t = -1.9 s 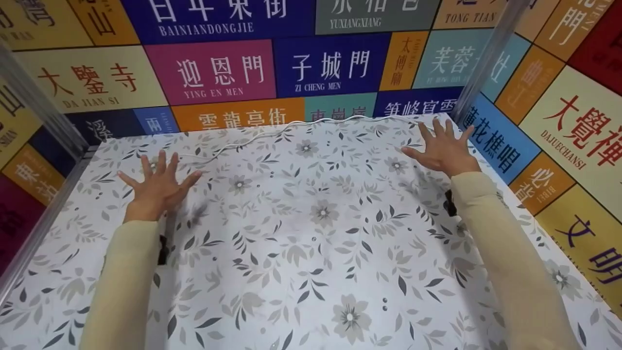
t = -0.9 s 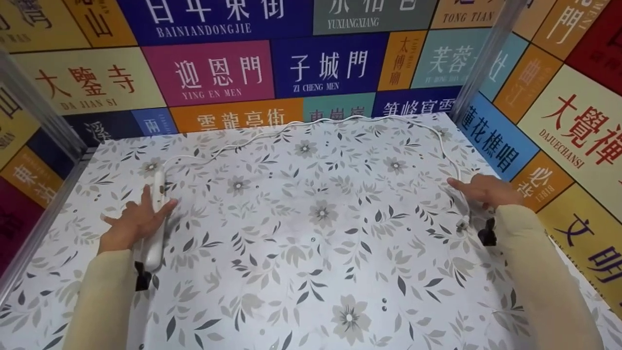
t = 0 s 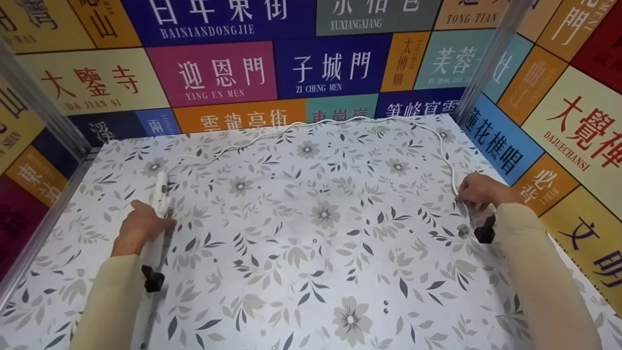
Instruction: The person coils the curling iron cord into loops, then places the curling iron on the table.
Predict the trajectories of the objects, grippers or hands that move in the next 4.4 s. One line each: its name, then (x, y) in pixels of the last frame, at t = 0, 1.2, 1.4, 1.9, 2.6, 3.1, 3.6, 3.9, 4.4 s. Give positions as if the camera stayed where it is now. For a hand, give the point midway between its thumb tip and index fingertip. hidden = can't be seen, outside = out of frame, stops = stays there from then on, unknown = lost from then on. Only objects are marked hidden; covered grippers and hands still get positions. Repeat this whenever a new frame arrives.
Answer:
white curling iron with cord: (156, 220) (182, 193) (199, 186) (225, 174) (234, 169) (240, 174) (239, 171) (241, 174) (250, 170)
left hand: (162, 209) (196, 186) (212, 181) (234, 171) (245, 165) (253, 169) (251, 165) (253, 167) (258, 164)
right hand: (463, 194) (473, 158) (467, 162) (461, 167) (415, 155) (370, 150) (336, 154) (324, 161) (330, 175)

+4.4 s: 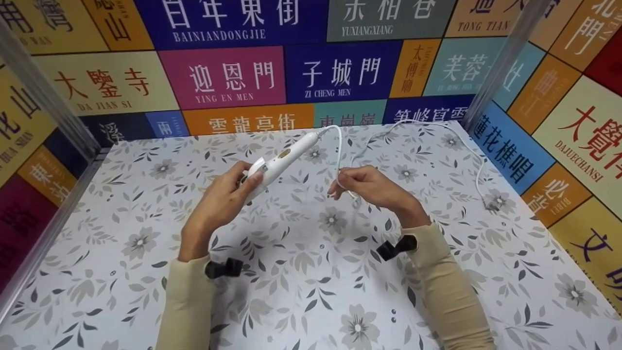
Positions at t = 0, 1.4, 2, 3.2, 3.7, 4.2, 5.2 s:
white curling iron with cord: (260, 175) (288, 210) (286, 202) (272, 191) (280, 198) (288, 209) (281, 194)
left hand: (268, 168) (294, 211) (293, 203) (281, 187) (286, 197) (289, 209) (290, 191)
right hand: (340, 181) (343, 183) (344, 190) (336, 199) (343, 189) (345, 181) (332, 179)

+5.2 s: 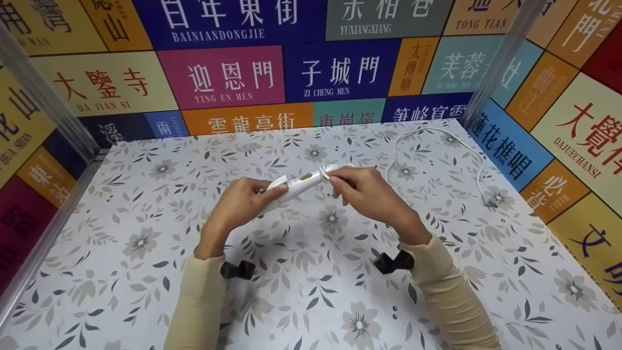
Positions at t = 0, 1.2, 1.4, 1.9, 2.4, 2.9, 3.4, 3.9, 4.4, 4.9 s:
white curling iron with cord: (282, 193) (285, 194) (287, 197) (291, 208) (291, 208) (284, 190) (275, 182) (280, 184) (284, 188) (295, 205)
left hand: (290, 190) (296, 188) (297, 193) (300, 208) (301, 208) (292, 186) (286, 175) (291, 179) (296, 184) (304, 206)
right hand: (333, 178) (338, 184) (350, 183) (344, 179) (344, 178) (332, 169) (329, 171) (327, 180) (346, 178) (351, 173)

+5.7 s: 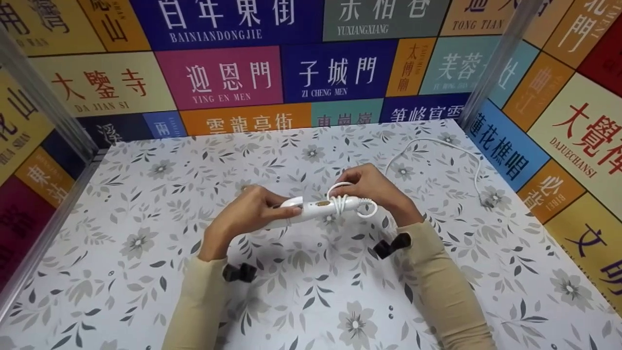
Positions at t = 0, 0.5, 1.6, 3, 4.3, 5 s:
white curling iron with cord: (294, 212) (296, 211) (289, 200) (285, 198) (280, 190) (294, 207)
left hand: (305, 208) (307, 205) (296, 194) (293, 193) (289, 185) (302, 204)
right hand: (337, 189) (337, 190) (327, 183) (319, 192) (324, 191) (347, 201)

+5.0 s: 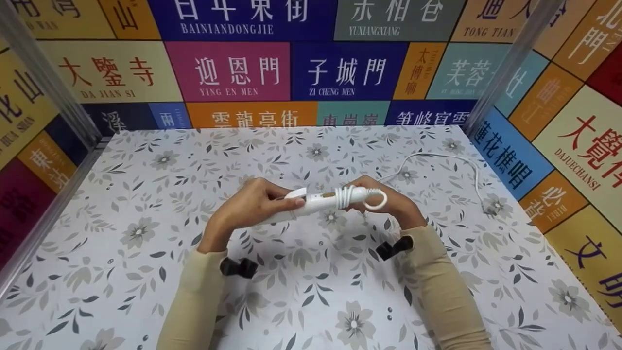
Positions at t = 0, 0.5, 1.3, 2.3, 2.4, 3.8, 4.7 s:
white curling iron with cord: (298, 204) (299, 212) (298, 213) (287, 194) (286, 194) (290, 189) (296, 200)
left hand: (307, 201) (309, 210) (307, 210) (296, 189) (295, 189) (303, 185) (307, 200)
right hand: (351, 201) (356, 200) (335, 195) (331, 194) (330, 194) (334, 199) (346, 185)

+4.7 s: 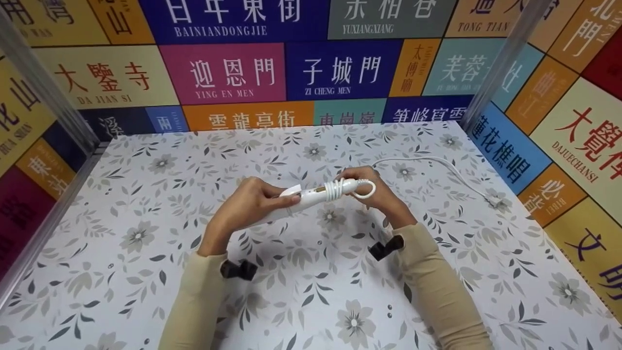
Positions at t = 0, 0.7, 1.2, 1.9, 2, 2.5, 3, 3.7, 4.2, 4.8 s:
white curling iron with cord: (294, 200) (296, 213) (294, 208) (285, 189) (284, 188) (279, 181) (282, 181) (288, 189) (292, 201) (295, 210)
left hand: (304, 200) (306, 211) (302, 207) (294, 186) (293, 185) (290, 180) (293, 179) (299, 186) (303, 199) (305, 209)
right hand: (343, 184) (335, 185) (330, 181) (324, 175) (323, 176) (324, 184) (325, 193) (334, 195) (344, 185) (335, 186)

